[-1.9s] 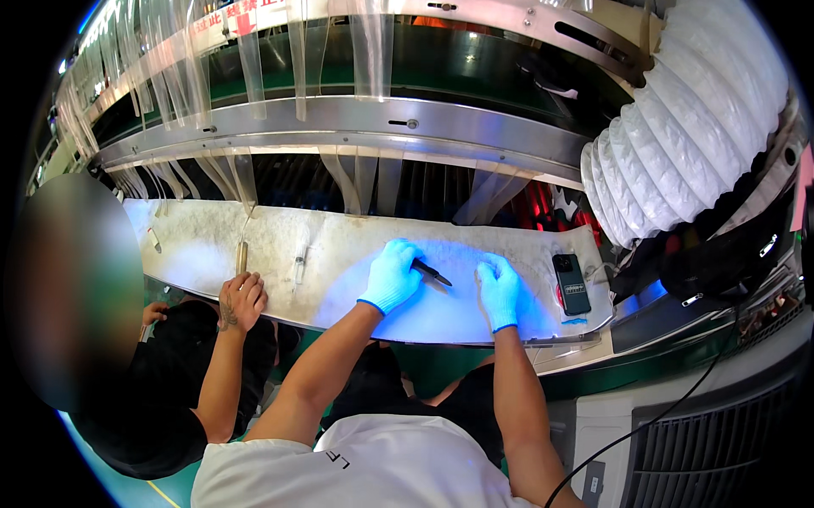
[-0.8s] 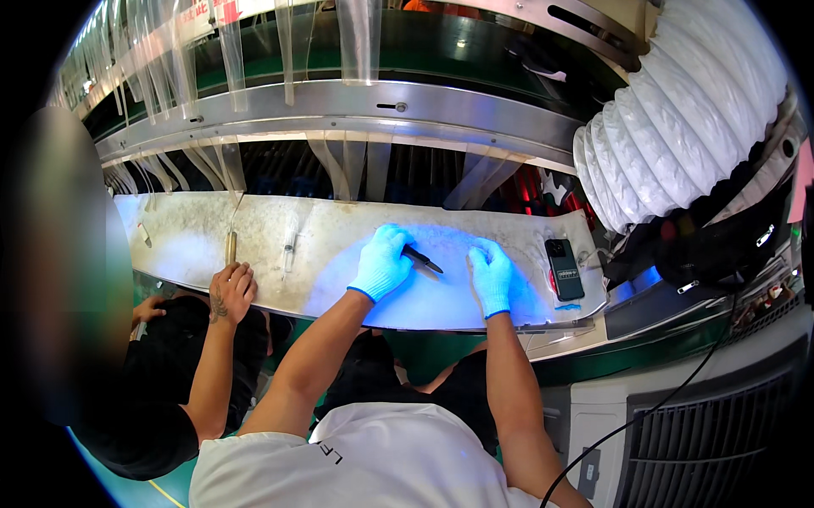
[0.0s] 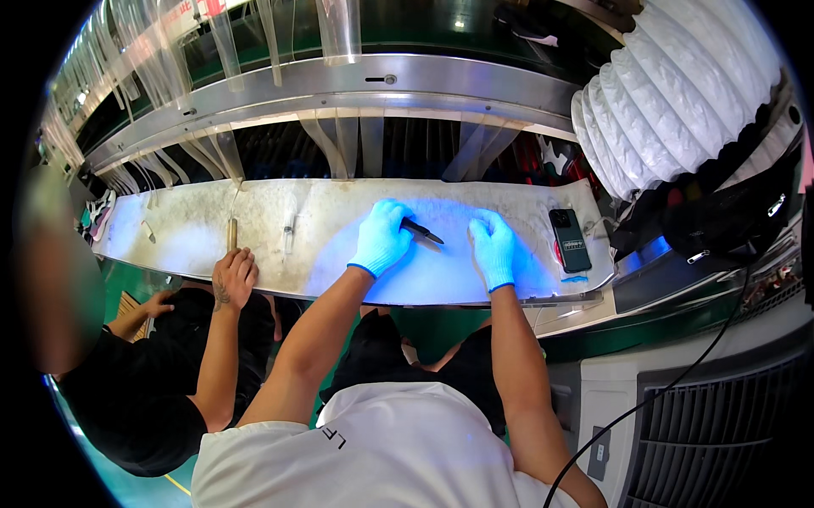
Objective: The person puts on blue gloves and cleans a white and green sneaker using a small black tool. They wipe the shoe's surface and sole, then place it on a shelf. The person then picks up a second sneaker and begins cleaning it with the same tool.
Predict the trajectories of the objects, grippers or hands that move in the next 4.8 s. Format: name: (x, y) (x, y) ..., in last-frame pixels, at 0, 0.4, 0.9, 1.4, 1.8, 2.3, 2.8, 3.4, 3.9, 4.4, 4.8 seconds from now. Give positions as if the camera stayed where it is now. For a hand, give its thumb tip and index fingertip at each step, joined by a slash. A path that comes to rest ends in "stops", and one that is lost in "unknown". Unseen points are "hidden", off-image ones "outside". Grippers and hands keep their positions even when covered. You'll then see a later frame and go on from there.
small black tool: (421, 231) (424, 230) (423, 231) (422, 232) (425, 233) (436, 228) (454, 229) (507, 207) (507, 212) (508, 212) (520, 248)
black shoe sole: (527, 27) (527, 27) (527, 27) (527, 27) (527, 27) (527, 27) (527, 27) (527, 27) (534, 34) (444, 28) (323, 26)
left hand: (404, 229)/(409, 215) (405, 230)/(410, 216) (405, 230)/(409, 215) (404, 232)/(408, 217) (405, 231)/(411, 218) (426, 227)/(430, 214) (443, 227)/(453, 211) (481, 202)/(487, 180) (530, 34)/(530, 21) (456, 29)/(445, 24) (405, 155)/(425, 138)
right hand: (473, 223)/(476, 214) (476, 224)/(480, 214) (476, 223)/(478, 214) (474, 224)/(477, 214) (475, 226)/(479, 217) (464, 239)/(480, 223) (454, 248)/(460, 234) (498, 231)/(507, 211) (479, 236)/(494, 216) (484, 229)/(499, 213) (483, 222)/(495, 206)

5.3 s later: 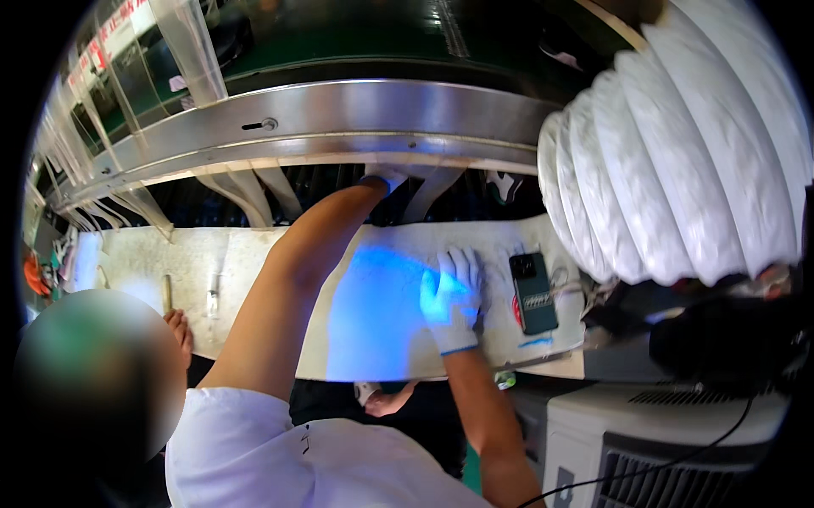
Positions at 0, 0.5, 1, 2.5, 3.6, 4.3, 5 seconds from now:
small black tool: (463, 281) (452, 256) hidden hidden (486, 298) stops
black shoe sole: (566, 44) (566, 44) (566, 44) (534, 53) (366, 265) (401, 280) (398, 263)
white sneaker on green last: hidden hidden (341, 185) hidden (102, 331) stops
left hand: (395, 155)/(398, 156) (403, 145)/(402, 145) (308, 161)/(322, 163) (521, 46)/(509, 24) (375, 366)/(377, 355) (525, 199)/(509, 180) (379, 134)/(377, 133)
right hand: (429, 275)/(441, 254) (437, 280)/(447, 262) (443, 269)/(451, 255) (432, 265)/(438, 258) (459, 300)/(479, 266) (410, 338)/(409, 309) (419, 331)/(409, 309)

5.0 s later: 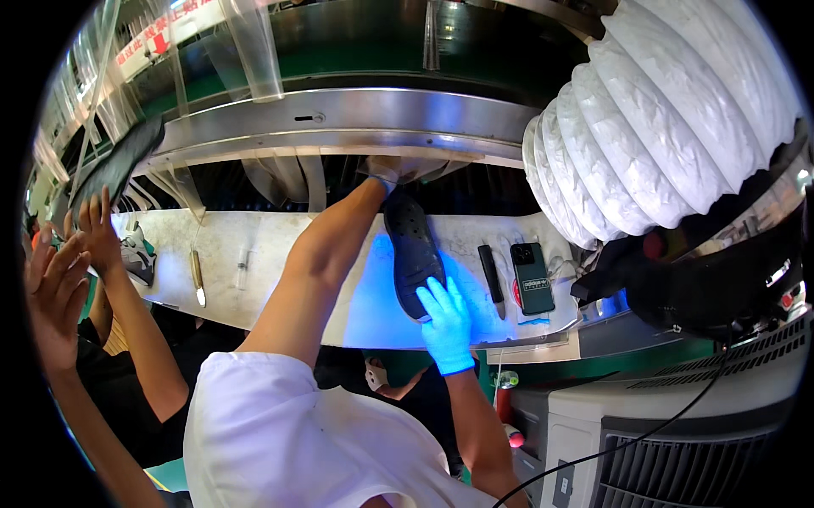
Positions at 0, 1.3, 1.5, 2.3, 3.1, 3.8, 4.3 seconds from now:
black shoe sole: (413, 254) (428, 253) (425, 252) (421, 251) (420, 297) (422, 299) (413, 293)
white sneaker on green last: hidden (328, 298) (317, 287) (317, 304) (333, 296) (336, 294) (340, 296)
left hand: (400, 142)/(398, 142) (334, 349)/(299, 314) (289, 316)/(285, 273) (363, 360)/(384, 342) (351, 310)/(316, 254) (348, 311)/(325, 273) (331, 341)/(339, 328)
right hand: (429, 313)/(422, 291) (446, 308)/(439, 281) (442, 301)/(450, 272) (438, 302)/(443, 275) (407, 358)/(416, 330) (404, 358)/(419, 332) (416, 353)/(421, 334)

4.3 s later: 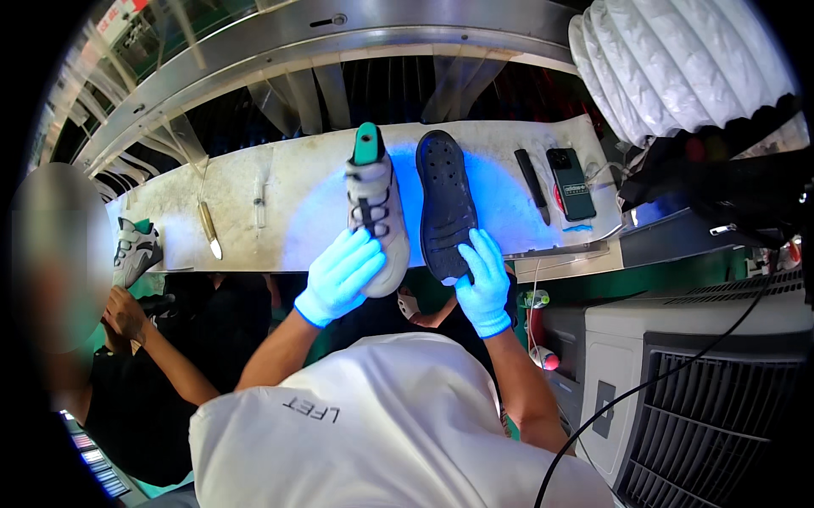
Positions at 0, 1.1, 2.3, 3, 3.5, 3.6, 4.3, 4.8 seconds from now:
black shoe sole: (446, 206) (454, 318) (447, 354) (448, 354) (416, 358) (408, 360) (417, 368) (406, 344)
white sneaker on green last: (375, 213) (427, 230) (430, 277) (429, 274) (421, 277) (420, 275) (424, 267) (428, 258)
left hand: (369, 267)/(378, 249) (433, 280)/(429, 265) (436, 364)/(408, 354) (436, 361)/(408, 353) (407, 369)/(414, 314) (399, 374)/(421, 314) (395, 357)/(406, 318) (397, 364)/(402, 303)
right hand: (459, 270)/(464, 247) (484, 307)/(495, 272) (435, 355)/(458, 350) (434, 356)/(459, 357) (411, 356)/(451, 311) (406, 354)/(434, 312) (386, 365)/(421, 295) (383, 348)/(435, 277)

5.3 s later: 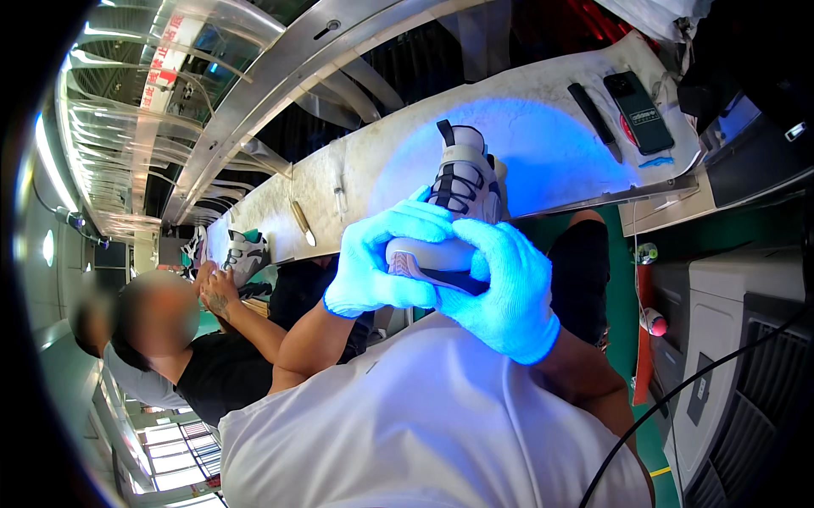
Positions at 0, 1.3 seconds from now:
white sneaker on green last: (460, 201) (444, 203)
left hand: (433, 304)/(439, 237) (417, 281)/(406, 232)
right hand: (421, 284)/(457, 222) (407, 283)/(437, 224)

